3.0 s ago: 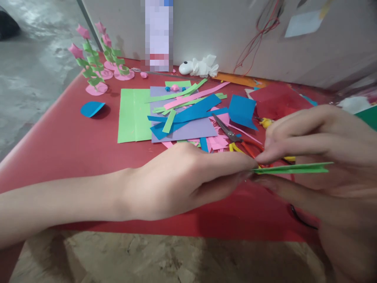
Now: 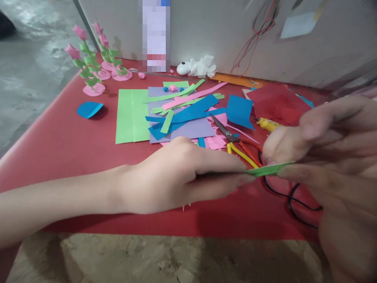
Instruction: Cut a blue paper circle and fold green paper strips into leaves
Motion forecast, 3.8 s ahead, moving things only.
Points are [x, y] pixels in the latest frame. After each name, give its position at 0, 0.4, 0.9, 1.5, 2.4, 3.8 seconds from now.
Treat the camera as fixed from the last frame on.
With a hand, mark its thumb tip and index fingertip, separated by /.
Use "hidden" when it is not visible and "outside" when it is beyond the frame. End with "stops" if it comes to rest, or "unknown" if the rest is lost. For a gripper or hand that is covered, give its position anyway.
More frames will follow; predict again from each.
folded green paper strip: [259, 171] [260, 151] [253, 151] [248, 149] [244, 152] [228, 160]
left hand: [240, 180]/[238, 193] [252, 163]/[244, 188] [246, 160]/[243, 179] [241, 156]/[227, 177] [236, 165]/[238, 192] [234, 158]/[232, 171]

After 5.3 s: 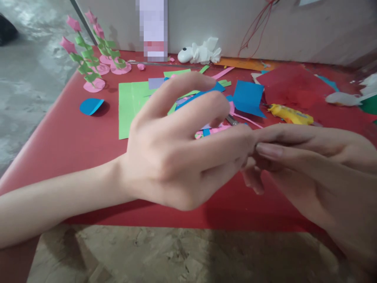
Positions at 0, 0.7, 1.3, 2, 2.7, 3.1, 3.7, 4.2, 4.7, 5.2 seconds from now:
folded green paper strip: hidden [242, 137] [252, 138] [257, 141] [254, 138] [252, 145] [256, 142] [287, 145] [261, 136] [291, 134]
left hand: [250, 131]/[238, 151] [235, 134]/[229, 138] [252, 144]/[242, 142] [256, 161]/[293, 146] [235, 142]/[252, 146] [231, 142]/[246, 153] [251, 155]/[279, 141] [231, 154]/[266, 164] [231, 145]/[267, 127] [229, 152]/[275, 137]
right hand: [251, 146]/[250, 149] [255, 133]/[255, 145] [244, 141]/[246, 138] [259, 140]/[276, 145] [246, 144]/[252, 147] [238, 148]/[242, 149] [252, 146]/[268, 142] [250, 150]/[261, 154] [261, 136]/[262, 142] [264, 136]/[267, 149]

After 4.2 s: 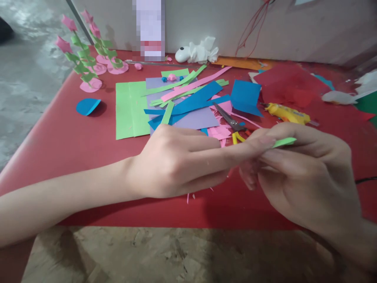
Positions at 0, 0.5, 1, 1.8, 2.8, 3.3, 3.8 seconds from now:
folded green paper strip: [280, 143] [256, 135] [284, 132] [241, 127] [251, 137] [252, 142] [264, 127]
left hand: [226, 153]/[261, 162] [227, 144]/[262, 125] [225, 151]/[269, 136] [223, 142]/[250, 128] [235, 150]/[274, 139] [237, 165]/[291, 146] [230, 157]/[257, 148]
right hand: [245, 149]/[255, 153] [256, 134]/[255, 141] [259, 135]/[261, 148] [254, 109]/[248, 136] [236, 142]/[245, 145] [245, 141]/[262, 151] [241, 134]/[239, 135]

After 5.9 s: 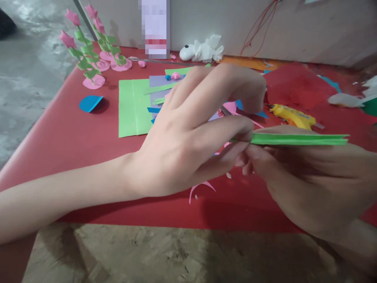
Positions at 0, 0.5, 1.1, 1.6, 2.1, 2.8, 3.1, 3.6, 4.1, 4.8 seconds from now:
folded green paper strip: [280, 139] [266, 142] [261, 144] [266, 133] [268, 139] [277, 147] [278, 149] [280, 149] [274, 149] [277, 132]
left hand: [235, 129]/[234, 143] [245, 126]/[224, 141] [235, 135]/[232, 138] [248, 146]/[272, 140] [237, 141]/[261, 140] [243, 128]/[232, 137] [241, 131]/[228, 143] [236, 136]/[227, 143] [248, 143]/[254, 139] [247, 138]/[251, 140]

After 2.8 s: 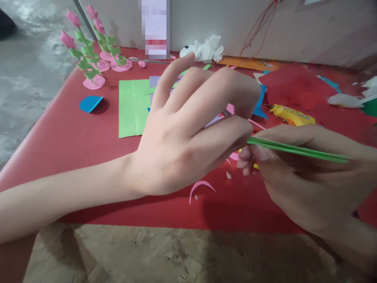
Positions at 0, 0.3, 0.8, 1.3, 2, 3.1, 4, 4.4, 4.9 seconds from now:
folded green paper strip: [277, 147] [278, 149] [280, 150] [274, 149] [277, 132] [270, 138] [254, 133] [249, 128] [237, 114]
left hand: [243, 129]/[232, 137] [241, 132]/[228, 143] [236, 136]/[227, 143] [248, 144]/[254, 139] [247, 138]/[251, 140] [237, 159]/[301, 161] [251, 138]/[278, 151] [252, 133]/[257, 162] [244, 126]/[240, 143]
right hand: [247, 144]/[247, 147] [246, 147]/[247, 153] [245, 150]/[244, 155] [250, 145]/[245, 157] [251, 138]/[248, 142] [249, 142]/[265, 157] [249, 141]/[260, 145] [253, 139]/[248, 129] [242, 136]/[239, 141]

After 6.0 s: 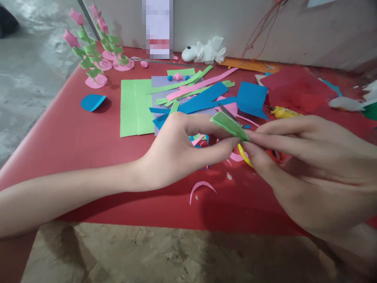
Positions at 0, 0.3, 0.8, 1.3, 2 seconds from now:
folded green paper strip: [232, 127] [225, 128] [229, 131] [223, 130] [222, 127]
left hand: [238, 141]/[245, 152] [231, 140]/[229, 161] [233, 140]/[234, 158] [230, 140]/[229, 158] [232, 136]/[232, 154]
right hand: [244, 142]/[234, 135] [237, 152]/[227, 145] [247, 145]/[235, 143] [243, 139]/[237, 143] [247, 135]/[241, 137]

